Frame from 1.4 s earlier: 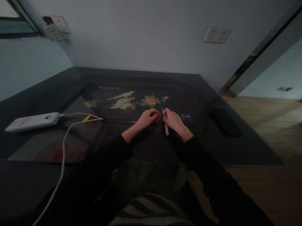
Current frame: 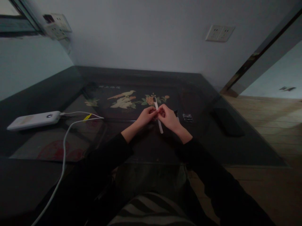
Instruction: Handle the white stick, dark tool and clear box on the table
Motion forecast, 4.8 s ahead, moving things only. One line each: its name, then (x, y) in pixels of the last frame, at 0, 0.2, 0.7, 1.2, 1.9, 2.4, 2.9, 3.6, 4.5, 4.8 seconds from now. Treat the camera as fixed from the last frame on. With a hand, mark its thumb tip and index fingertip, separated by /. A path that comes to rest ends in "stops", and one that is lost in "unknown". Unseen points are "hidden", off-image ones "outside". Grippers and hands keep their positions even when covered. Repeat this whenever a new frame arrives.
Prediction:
white stick with dark tip: (158, 116) (157, 115) (144, 117) (140, 118) stops
black and silver razor: (177, 116) (177, 116) (178, 122) (177, 124) (151, 121) (151, 121) (151, 119) (152, 124) (153, 119) (153, 119)
small clear plastic box: (187, 117) (187, 117) (187, 117) (187, 117) (187, 117) (187, 117) (187, 117) (187, 116) (165, 117) (165, 117)
left hand: (159, 111)/(158, 113) (157, 111)/(157, 113) (144, 113)/(142, 114) (140, 116)/(140, 111) (139, 116)/(140, 111) (140, 113)/(140, 111) (144, 111)/(144, 110) (153, 119)/(152, 115) (154, 117)/(154, 115) (154, 117)/(154, 116)
right hand: (159, 115)/(158, 113) (158, 114)/(158, 112) (173, 112)/(175, 113) (177, 119)/(174, 117) (151, 119)/(150, 116) (150, 118)/(150, 115) (155, 110)/(156, 110) (185, 122)/(184, 114) (164, 121)/(163, 115) (163, 121)/(162, 115)

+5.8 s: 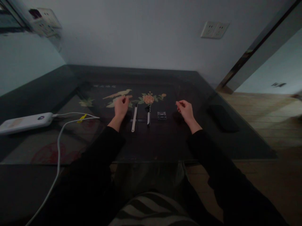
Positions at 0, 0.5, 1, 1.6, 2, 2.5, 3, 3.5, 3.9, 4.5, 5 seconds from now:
left hand: (127, 98)/(129, 102) (131, 100)/(132, 101) (128, 98)/(130, 103) (128, 103)/(125, 104) (129, 103)/(126, 104) stops
right hand: (175, 101)/(176, 105) (178, 99)/(178, 105) (178, 102)/(181, 107) stops

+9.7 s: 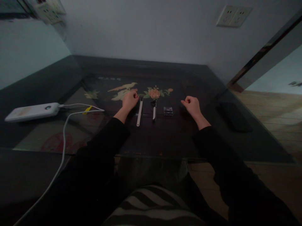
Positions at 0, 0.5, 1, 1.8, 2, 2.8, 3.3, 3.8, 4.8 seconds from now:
right hand: (182, 102)/(188, 104) (182, 102)/(188, 104) (182, 102)/(188, 104) (182, 102)/(188, 104) (182, 102)/(188, 104) (182, 102)/(187, 104) (182, 102)/(187, 104) (181, 102)/(187, 104) (168, 102)/(166, 102)

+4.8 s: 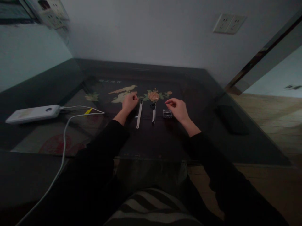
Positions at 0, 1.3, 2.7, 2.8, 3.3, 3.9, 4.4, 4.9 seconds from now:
black and silver razor: (153, 114) (157, 104) (156, 99) (156, 99) (155, 100) (154, 100) (154, 99) (152, 97)
left hand: (136, 100)/(135, 101) (148, 101)/(150, 99) (156, 104)/(160, 95) (155, 104)/(159, 94) (155, 102)/(158, 94) (155, 101)/(159, 94) (155, 101)/(160, 94) (153, 99)/(157, 92)
right hand: (167, 105)/(166, 104) (156, 105)/(158, 106) (163, 93)/(161, 98) (163, 93)/(161, 99) (162, 94)/(161, 98) (162, 94)/(162, 98) stops

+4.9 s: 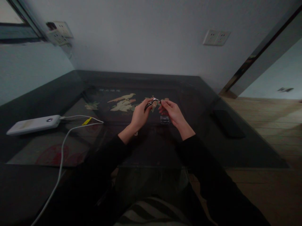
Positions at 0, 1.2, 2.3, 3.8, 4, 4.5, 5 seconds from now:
black and silver razor: (150, 104) (151, 120) stops
small razor blade cartridge: (161, 102) (160, 103) (160, 103) (156, 106) stops
left hand: (151, 107)/(154, 100) (153, 116)/(154, 115) (153, 115)/(153, 116) (154, 108)/(154, 104) (154, 109)/(155, 105) (154, 108)/(155, 106) (157, 109)/(156, 106)
right hand: (160, 100)/(160, 106) (158, 101)/(159, 105) (158, 101)/(159, 105) (157, 104)/(160, 108) (156, 105)/(160, 108) (157, 105)/(160, 108) (157, 106)/(155, 110)

